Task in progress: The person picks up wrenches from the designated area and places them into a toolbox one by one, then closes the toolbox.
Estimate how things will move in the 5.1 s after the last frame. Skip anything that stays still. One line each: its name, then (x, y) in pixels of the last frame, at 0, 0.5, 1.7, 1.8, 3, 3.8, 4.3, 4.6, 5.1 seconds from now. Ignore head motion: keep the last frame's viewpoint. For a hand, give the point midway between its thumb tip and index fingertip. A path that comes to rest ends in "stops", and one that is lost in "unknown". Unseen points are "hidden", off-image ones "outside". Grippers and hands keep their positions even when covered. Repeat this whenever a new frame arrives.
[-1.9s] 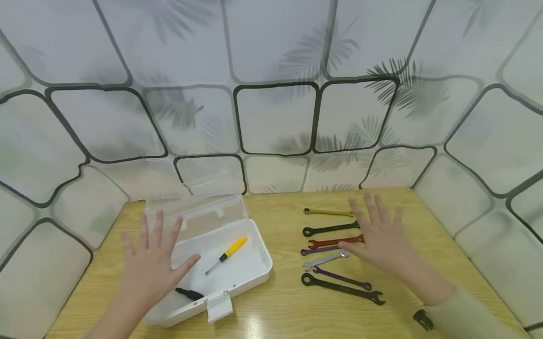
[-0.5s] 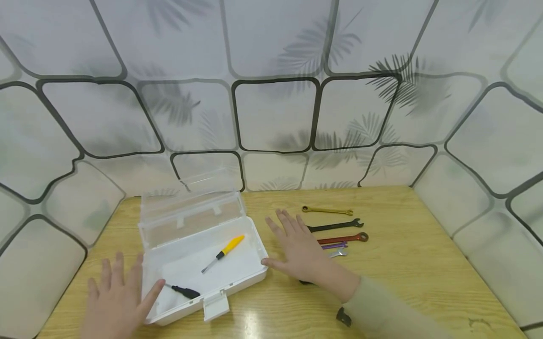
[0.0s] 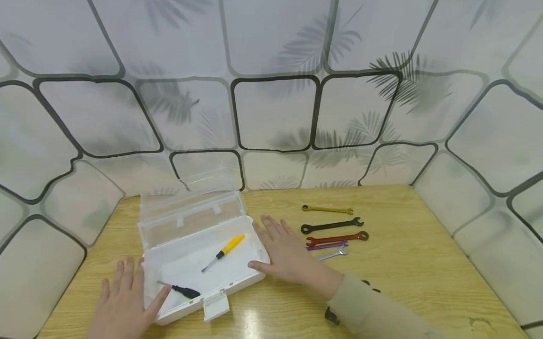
white plastic toolbox with clear lid: (203, 250) (203, 250) (214, 246) (215, 245) (221, 244) stops
left hand: (156, 270) (157, 272) (170, 261) (171, 261) (178, 256) (177, 261) stops
right hand: (251, 242) (251, 243) (261, 254) (261, 254) (267, 256) (276, 246) (297, 221) (311, 206) (322, 199)

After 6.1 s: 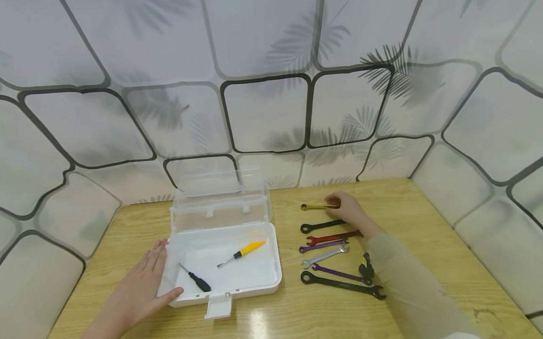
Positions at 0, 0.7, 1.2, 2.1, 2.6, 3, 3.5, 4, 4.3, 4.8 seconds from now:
gold wrench: (325, 206) (324, 207) (325, 207) (317, 200) (297, 201) (276, 208) (248, 221) (230, 229) (225, 232) (224, 236)
right hand: (325, 204) (324, 208) (325, 208) (318, 201) (300, 201) (281, 208) (254, 220) (235, 229) (229, 232) (227, 234)

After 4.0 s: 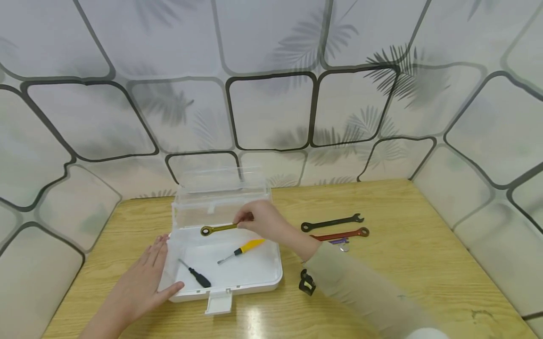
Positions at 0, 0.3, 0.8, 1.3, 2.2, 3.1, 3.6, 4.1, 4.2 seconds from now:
right hand: (237, 226) (230, 229) (229, 231) (227, 231) (238, 226) (278, 207) (301, 206) (319, 211) (322, 212)

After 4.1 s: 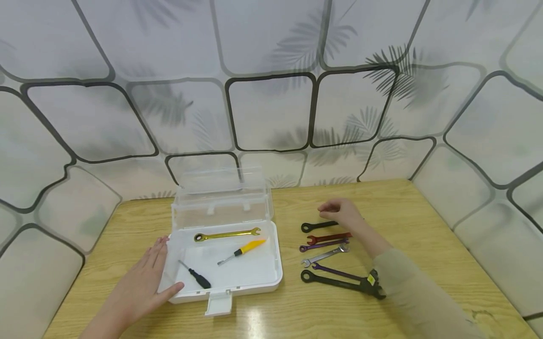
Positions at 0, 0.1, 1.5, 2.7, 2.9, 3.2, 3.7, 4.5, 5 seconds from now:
black ratchet wrench: (332, 223) (332, 223) (332, 223) (333, 221) (332, 221) (326, 215) (319, 204) (285, 198) (260, 204)
right hand: (319, 212) (322, 212) (328, 223) (329, 223) (327, 222) (323, 217) (317, 205) (287, 199) (261, 205)

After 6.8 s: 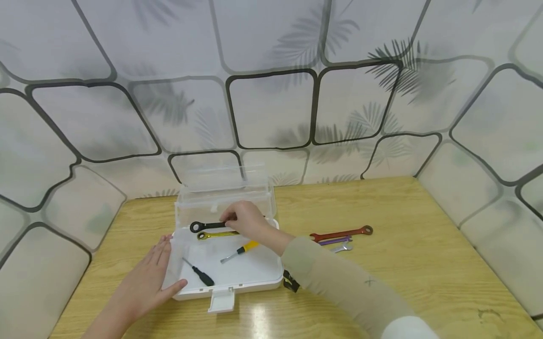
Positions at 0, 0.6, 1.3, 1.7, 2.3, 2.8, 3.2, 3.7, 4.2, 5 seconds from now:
right hand: (224, 222) (226, 221) (245, 214) (259, 215) (284, 210) (310, 214) (327, 219) (336, 226) (337, 231) (335, 232)

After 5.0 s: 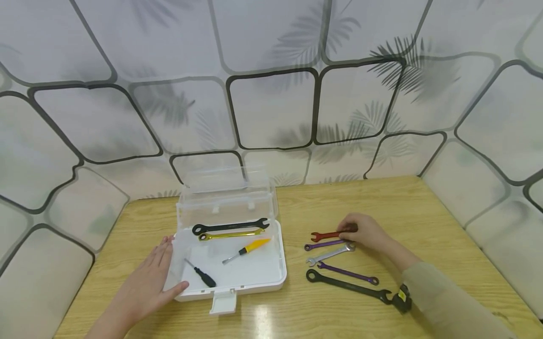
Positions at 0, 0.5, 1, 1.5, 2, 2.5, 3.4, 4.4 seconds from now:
red wrench: (340, 234) (341, 232) (344, 231) (341, 228) (332, 216) (312, 209) (263, 208) (224, 225)
right hand: (338, 233) (338, 233) (338, 234) (339, 228) (332, 218) (317, 210) (270, 207) (228, 223)

